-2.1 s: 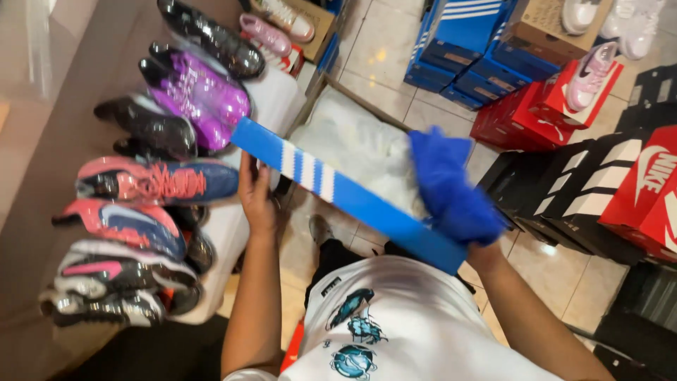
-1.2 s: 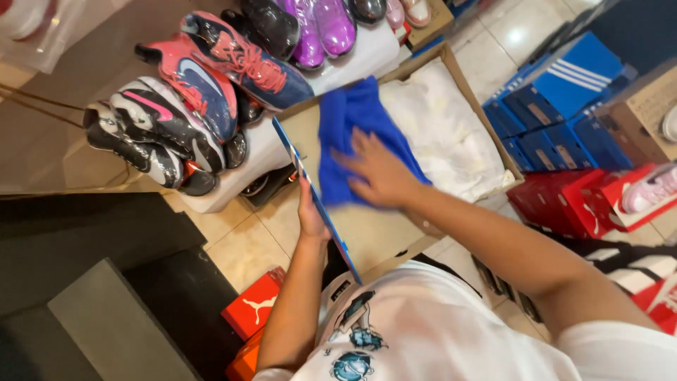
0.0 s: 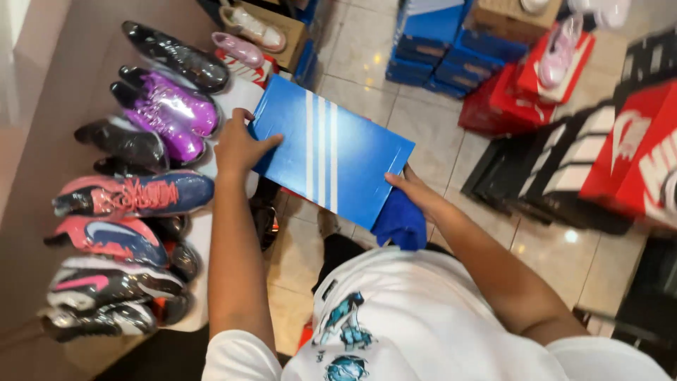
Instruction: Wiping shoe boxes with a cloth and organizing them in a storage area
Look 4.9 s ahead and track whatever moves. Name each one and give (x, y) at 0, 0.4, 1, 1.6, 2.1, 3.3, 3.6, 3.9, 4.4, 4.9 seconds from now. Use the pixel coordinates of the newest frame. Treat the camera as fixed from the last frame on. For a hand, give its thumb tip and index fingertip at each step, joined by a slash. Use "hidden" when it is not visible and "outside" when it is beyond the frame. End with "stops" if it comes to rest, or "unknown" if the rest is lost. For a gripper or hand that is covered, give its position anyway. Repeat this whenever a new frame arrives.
blue cloth: (401, 222) (415, 251) outside outside (600, 299) (583, 264) (597, 278) outside outside outside
blue Adidas shoe box: (330, 151) (346, 160) (525, 326) (641, 343) (658, 281) (605, 245) (628, 249) stops
left hand: (282, 140)/(251, 122) (291, 132)/(285, 99) (484, 266)/(480, 228) (595, 308)/(574, 280) (618, 273)/(600, 255) (594, 243)/(578, 232) (601, 261)/(584, 259) outside outside outside
right hand: (377, 175)/(396, 160) (405, 196)/(420, 175) outside/(555, 361) outside (641, 296)/(619, 306) (600, 260)/(599, 258) (607, 281)/(606, 282) outside outside outside

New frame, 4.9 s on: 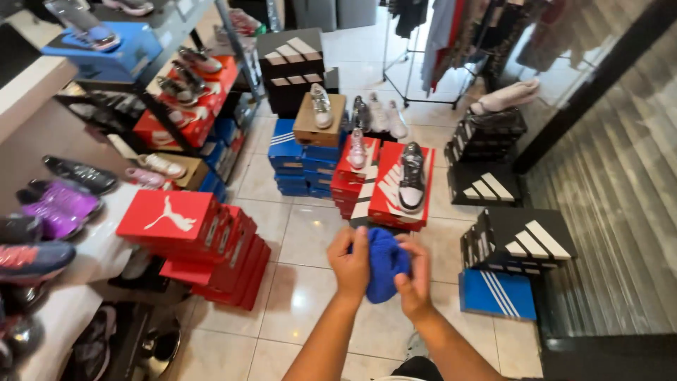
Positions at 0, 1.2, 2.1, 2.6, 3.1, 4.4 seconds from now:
blue cloth: (384, 264) (168, 200) (176, 220) (148, 222) (138, 217) (237, 206)
red Puma shoe box: (169, 219) (169, 219) (169, 214) (181, 217) (186, 220) (168, 216)
left hand: (364, 228)/(363, 253) (156, 241)/(150, 241) (135, 227)/(136, 241) (150, 235)/(147, 245) (158, 240)/(151, 246) (141, 230)/(135, 238)
right hand: (402, 278)/(404, 248) (174, 206)/(171, 189) (186, 225)/(168, 222) (120, 232)/(135, 229) (153, 217)/(133, 217) (232, 202)/(233, 200)

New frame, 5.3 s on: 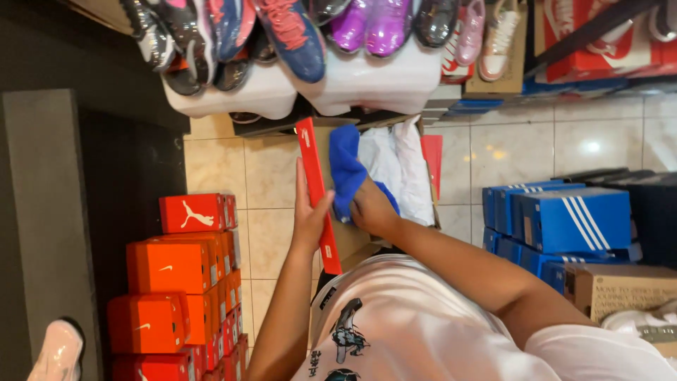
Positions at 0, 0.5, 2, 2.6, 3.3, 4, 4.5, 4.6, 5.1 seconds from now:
blue cloth: (349, 169) (322, 199) (471, 227) (357, 250) (244, 205) (241, 190) (222, 201) (216, 204) (215, 203)
red Puma shoe box: (370, 190) (353, 183) (390, 183) (238, 222) (186, 218) (203, 202) (184, 215) (183, 215) (176, 216)
left hand: (324, 188)/(298, 158) (294, 184)/(278, 156) (362, 176)/(351, 166) (196, 232)/(209, 220) (142, 231)/(151, 228) (193, 217)/(198, 220) (204, 213)/(190, 212) (203, 215)/(188, 213) (196, 210)/(187, 209)
right hand: (342, 207)/(333, 184) (322, 223)/(311, 204) (453, 216)/(438, 190) (361, 238)/(339, 226) (213, 206)/(222, 193) (227, 187)/(226, 182) (207, 195)/(207, 193) (201, 199)/(201, 197) (205, 194)/(204, 193)

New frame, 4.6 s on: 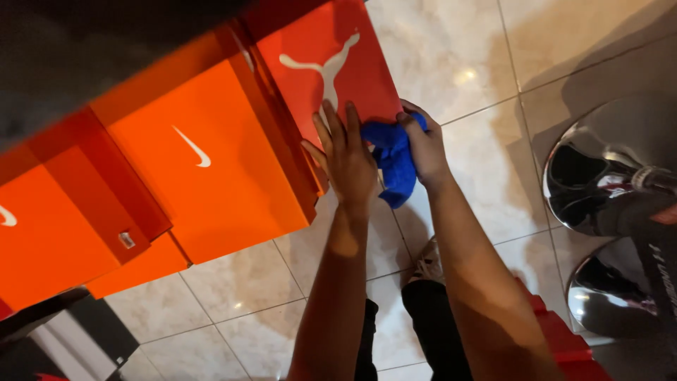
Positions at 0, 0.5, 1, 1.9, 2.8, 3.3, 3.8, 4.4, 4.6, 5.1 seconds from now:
blue cloth: (394, 157) (405, 173) outside outside outside outside outside outside outside outside
red Puma shoe box: (329, 72) (333, 83) (340, 83) stops
left hand: (357, 137)/(349, 105) (379, 149)/(375, 121) unknown
right hand: (394, 116)/(394, 102) (424, 139)/(419, 129) outside outside outside outside outside outside outside outside

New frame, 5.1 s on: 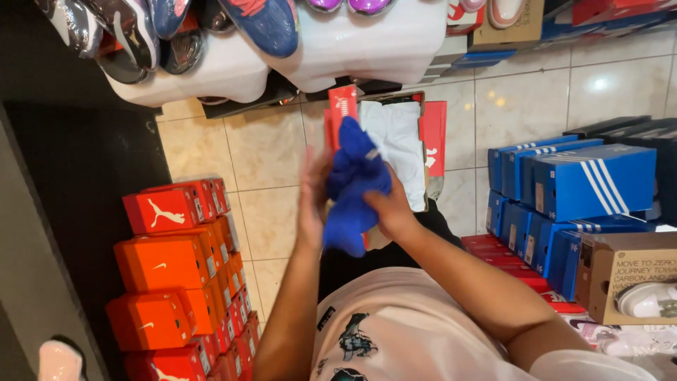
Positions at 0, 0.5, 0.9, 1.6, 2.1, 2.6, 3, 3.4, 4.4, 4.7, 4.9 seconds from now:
blue cloth: (354, 185) (331, 139) (332, 124) (339, 207) (483, 160) (433, 171) (308, 234) (230, 206) (193, 203) (195, 206) (185, 208)
red Puma shoe box: (379, 164) (361, 163) (351, 157) (354, 165) (389, 146) (377, 168) (251, 240) (199, 237) (148, 218) (144, 224) (146, 217)
left hand: (310, 183)/(318, 150) (311, 171)/(290, 143) (301, 173)/(286, 148) (299, 177)/(286, 155) (375, 151)/(347, 138) (346, 177)/(342, 166) (226, 265)/(223, 245) (199, 268)/(196, 257) (173, 219)/(159, 222) (177, 218)/(157, 222) (178, 212)/(162, 207)
right hand: (366, 191)/(370, 161) (331, 155)/(327, 123) (329, 142)/(324, 118) (356, 220)/(338, 209) (481, 134)/(483, 127) (404, 176)/(411, 132) (278, 228)/(278, 194) (219, 204)/(219, 190) (177, 204)/(176, 191) (180, 207)/(179, 187) (190, 211)/(192, 187)

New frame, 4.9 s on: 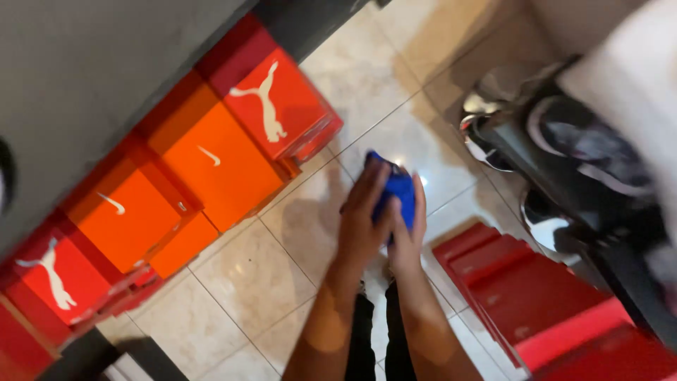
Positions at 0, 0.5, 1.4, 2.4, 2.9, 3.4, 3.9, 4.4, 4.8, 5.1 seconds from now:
blue cloth: (394, 196) outside (647, 343) outside outside (610, 346) outside outside outside outside
red Puma shoe box: (598, 352) (598, 352) outside outside outside outside outside outside outside outside
left hand: (391, 199)/(382, 165) outside/(638, 337) outside/(594, 356) outside/(594, 348) outside (622, 331)/(639, 311) (531, 367)/(539, 363) outside outside outside
right hand: (392, 205)/(419, 175) outside (659, 321)/(645, 312) outside outside outside outside outside outside outside

